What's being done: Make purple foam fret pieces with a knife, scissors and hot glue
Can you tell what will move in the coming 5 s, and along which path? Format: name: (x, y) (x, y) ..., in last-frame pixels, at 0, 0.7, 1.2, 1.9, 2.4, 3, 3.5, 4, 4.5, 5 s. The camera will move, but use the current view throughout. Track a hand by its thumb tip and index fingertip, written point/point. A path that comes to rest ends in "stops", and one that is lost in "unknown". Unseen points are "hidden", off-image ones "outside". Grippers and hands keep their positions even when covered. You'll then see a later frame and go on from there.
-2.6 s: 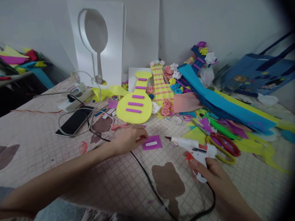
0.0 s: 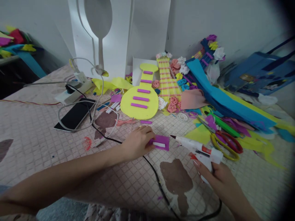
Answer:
white hot glue gun: (203, 155) (206, 157) (190, 156) (182, 156) (188, 153) (189, 155) (188, 155) (204, 149) (211, 143) (206, 139)
small purple paper rectangle: (161, 142) (160, 138) stops
small white foam strip: (159, 144) (160, 141) (160, 140) (161, 139) (160, 140) (160, 139) (160, 140) (160, 140) (160, 136) (158, 134)
left hand: (154, 144)/(154, 141) (155, 136)/(154, 133) (155, 144)/(155, 141) (155, 144)/(154, 142) (153, 143)/(154, 143) (153, 143)/(154, 143) (153, 143)/(154, 143) (153, 143)/(154, 143) (152, 144)/(155, 142) (151, 143)/(155, 136)
right hand: (194, 162)/(193, 164) (196, 164)/(197, 169) (184, 165)/(182, 164) (179, 165)/(177, 162) (184, 164)/(183, 163) (183, 165)/(183, 163) (184, 164)/(183, 163) (199, 153)/(199, 164) (201, 147)/(201, 154) (203, 151)/(199, 142)

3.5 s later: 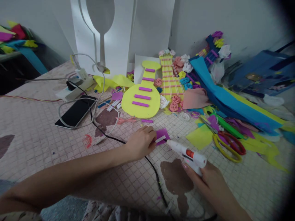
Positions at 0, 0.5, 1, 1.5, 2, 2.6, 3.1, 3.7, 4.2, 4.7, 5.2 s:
white hot glue gun: (189, 155) (206, 149) (213, 144) (206, 139) (205, 140) (204, 140) (205, 141) (208, 142) stops
small purple paper rectangle: (162, 136) (162, 136) (162, 136) (161, 136) (162, 136) (163, 137) (164, 137) (162, 144) (163, 144) (162, 144) (162, 142)
small white foam strip: (160, 139) (161, 139) (161, 136) (159, 133) (160, 133) (159, 133) (160, 133) (161, 144) stops
left hand: (154, 142)/(155, 143) (153, 142)/(154, 142) (153, 143)/(156, 141) (152, 142)/(155, 135) (155, 143)/(155, 138) (156, 141)/(155, 138) (155, 139)/(155, 137) (155, 143)/(154, 143) stops
right hand: (185, 165)/(184, 163) (201, 153)/(201, 164) (203, 147)/(202, 155) (204, 151)/(201, 143) (201, 151)/(201, 151) (198, 150)/(203, 154) (199, 150)/(202, 153) (200, 151)/(207, 155) (210, 150)/(214, 150) (169, 155)/(166, 154) (171, 151)/(169, 152)

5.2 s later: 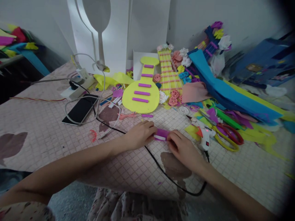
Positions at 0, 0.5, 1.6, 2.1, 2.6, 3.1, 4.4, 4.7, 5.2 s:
left hand: (155, 137)/(155, 135) (155, 137)/(155, 135) (154, 135)/(155, 134) (155, 134)/(155, 134) (154, 130)/(153, 132) (155, 131)/(157, 133) (156, 128)/(156, 129) (155, 127)/(155, 124) (190, 125)/(182, 142)
right hand: (171, 142)/(168, 144) (171, 141)/(169, 139) (168, 141)/(164, 134) (168, 139)/(166, 140) (168, 136)/(166, 131) (166, 138)/(163, 138) (168, 131)/(169, 116) (171, 127)/(171, 114) (191, 165)/(169, 139)

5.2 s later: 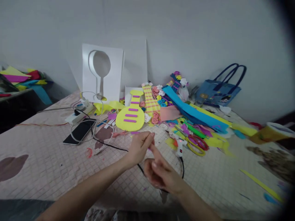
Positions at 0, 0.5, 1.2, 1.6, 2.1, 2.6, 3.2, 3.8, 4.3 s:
bundle of long blue crepe paper: (194, 112) (194, 112) (192, 113) (214, 103) (218, 120) (222, 123) stops
pink paper sheet: (170, 113) (170, 113) (170, 113) (199, 112) (195, 125) stops
long translucent glue stick: hidden hidden hidden hidden hidden hidden hidden (191, 112) (196, 100)
left hand: (155, 134)/(154, 146) (139, 127)/(141, 134) (131, 127)/(132, 132) (131, 128)/(133, 133) (132, 130)/(134, 135) (131, 131)/(133, 136) (132, 132)/(135, 136) stops
right hand: (156, 157)/(146, 145) (189, 127)/(190, 133) (185, 112)/(186, 107) (209, 103)/(206, 98) (194, 108)/(191, 106) (175, 115)/(174, 112) (179, 113)/(178, 110) (194, 107)/(195, 102) (193, 99)/(190, 100)

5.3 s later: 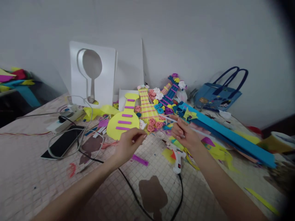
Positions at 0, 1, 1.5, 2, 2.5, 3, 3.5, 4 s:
long translucent glue stick: (187, 127) (187, 156) (187, 163) (182, 170) (181, 175) (189, 162) (194, 164) (195, 173)
left hand: (145, 137)/(146, 137) (155, 135)/(157, 137) (147, 137)/(148, 143) (154, 143)/(156, 142) (151, 145)/(153, 148) (137, 137)/(137, 143) (158, 144)/(161, 141) (161, 144)/(159, 145)
right hand: (177, 120)/(169, 118) (168, 141)/(160, 133) (167, 146)/(159, 138) (164, 151)/(157, 138) (163, 153)/(156, 142) (173, 148)/(165, 142) (173, 149)/(167, 142) (170, 152)/(165, 143)

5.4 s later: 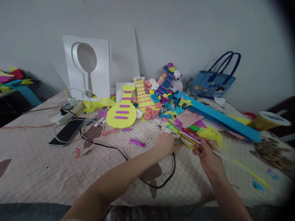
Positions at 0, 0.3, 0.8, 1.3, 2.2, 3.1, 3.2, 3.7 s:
white hot glue gun: (171, 134) (171, 134) (167, 126) (163, 123) (161, 127) (171, 128) (170, 127) (158, 126)
long translucent glue stick: (210, 149) (208, 147) (205, 141) (215, 137) (192, 135) (198, 136) (197, 134) (189, 130)
left hand: (181, 145)/(171, 142) (174, 143)/(169, 141) (169, 138)/(163, 141) (166, 134)/(159, 136) (168, 137)/(161, 140) (161, 145)/(161, 141) (151, 141)/(153, 140) (131, 135)/(133, 136)
right hand: (201, 140)/(199, 140) (204, 143)/(203, 142) (209, 143)/(204, 140) (205, 132)/(199, 129) (188, 134)/(187, 130) (170, 134)/(172, 139) (169, 132)/(169, 137) (159, 133)/(160, 133)

